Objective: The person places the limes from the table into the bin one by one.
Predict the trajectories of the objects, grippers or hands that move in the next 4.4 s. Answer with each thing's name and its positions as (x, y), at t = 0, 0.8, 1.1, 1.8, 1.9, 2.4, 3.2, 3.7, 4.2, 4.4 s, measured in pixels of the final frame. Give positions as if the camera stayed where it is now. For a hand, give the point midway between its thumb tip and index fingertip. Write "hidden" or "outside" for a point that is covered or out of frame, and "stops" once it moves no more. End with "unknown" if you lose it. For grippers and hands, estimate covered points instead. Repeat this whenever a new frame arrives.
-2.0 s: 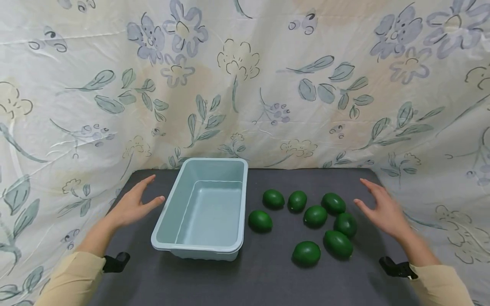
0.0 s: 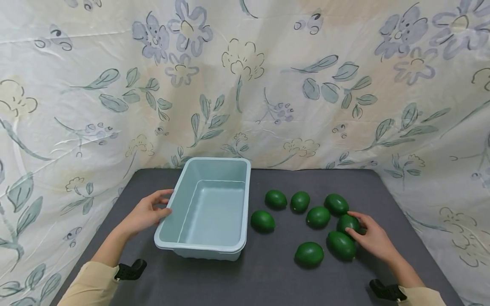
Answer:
green lime: (349, 225) (359, 217) (357, 212) (336, 198) (334, 196) (319, 187) (290, 179) (267, 176) (246, 174) (240, 174)
right hand: (350, 221) (360, 213) (358, 207) (337, 193) (334, 191) (319, 182) (290, 175) (265, 173) (244, 170) (237, 170)

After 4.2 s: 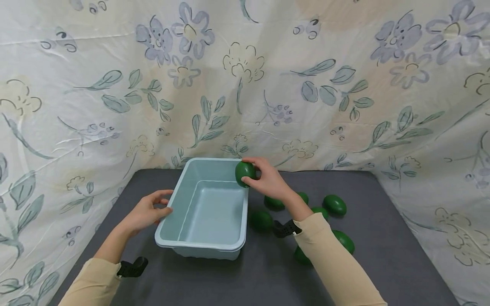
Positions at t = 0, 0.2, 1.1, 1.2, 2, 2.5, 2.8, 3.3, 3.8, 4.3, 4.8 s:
green lime: (246, 174) (240, 174) (214, 180) (213, 181) (196, 229) stops
right hand: (244, 170) (237, 170) (211, 177) (209, 177) (219, 175) (232, 182) (250, 186) (285, 193) (312, 202) (329, 216) (337, 230)

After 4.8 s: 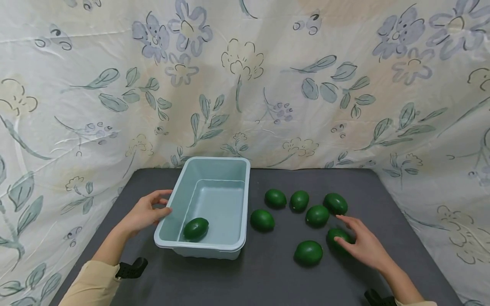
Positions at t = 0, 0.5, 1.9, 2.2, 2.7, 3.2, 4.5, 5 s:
green lime: (341, 241) (340, 241) (334, 218) (329, 209) (320, 201) (305, 188) (257, 174) (238, 174)
right hand: (337, 229) (335, 234) (330, 214) (325, 205) (314, 196) (300, 184) (251, 172) (232, 171)

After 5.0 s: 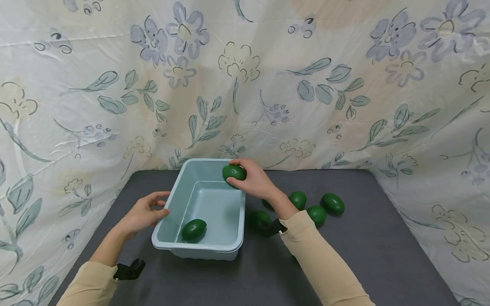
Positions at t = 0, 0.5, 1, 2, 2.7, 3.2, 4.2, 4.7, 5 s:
green lime: (234, 174) (218, 176) (207, 180) (228, 197) stops
right hand: (230, 172) (213, 174) (203, 178) (220, 176) (251, 191) (273, 206) (296, 239) (299, 251) (298, 253)

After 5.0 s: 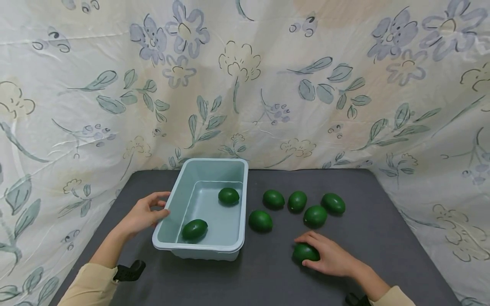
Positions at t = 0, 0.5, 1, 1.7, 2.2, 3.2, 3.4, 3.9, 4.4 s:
green lime: (306, 252) (307, 251) (305, 240) (295, 223) (287, 206) (269, 185) (265, 183) (249, 178) (233, 177)
right hand: (300, 254) (300, 250) (298, 239) (288, 222) (280, 204) (261, 183) (258, 180) (244, 175) (228, 175)

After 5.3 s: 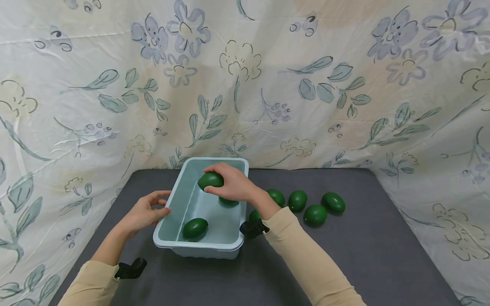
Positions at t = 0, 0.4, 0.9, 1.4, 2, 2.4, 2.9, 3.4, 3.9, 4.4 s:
green lime: (211, 181) (209, 202) stops
green lime: (256, 218) (256, 218) (256, 218) (256, 218) (256, 218) (256, 218) (256, 218) (261, 219) (262, 218) (265, 208)
right hand: (205, 181) (207, 179) (217, 177) (237, 181) (256, 193) (260, 202) (259, 212) (257, 217) (259, 216) (262, 205)

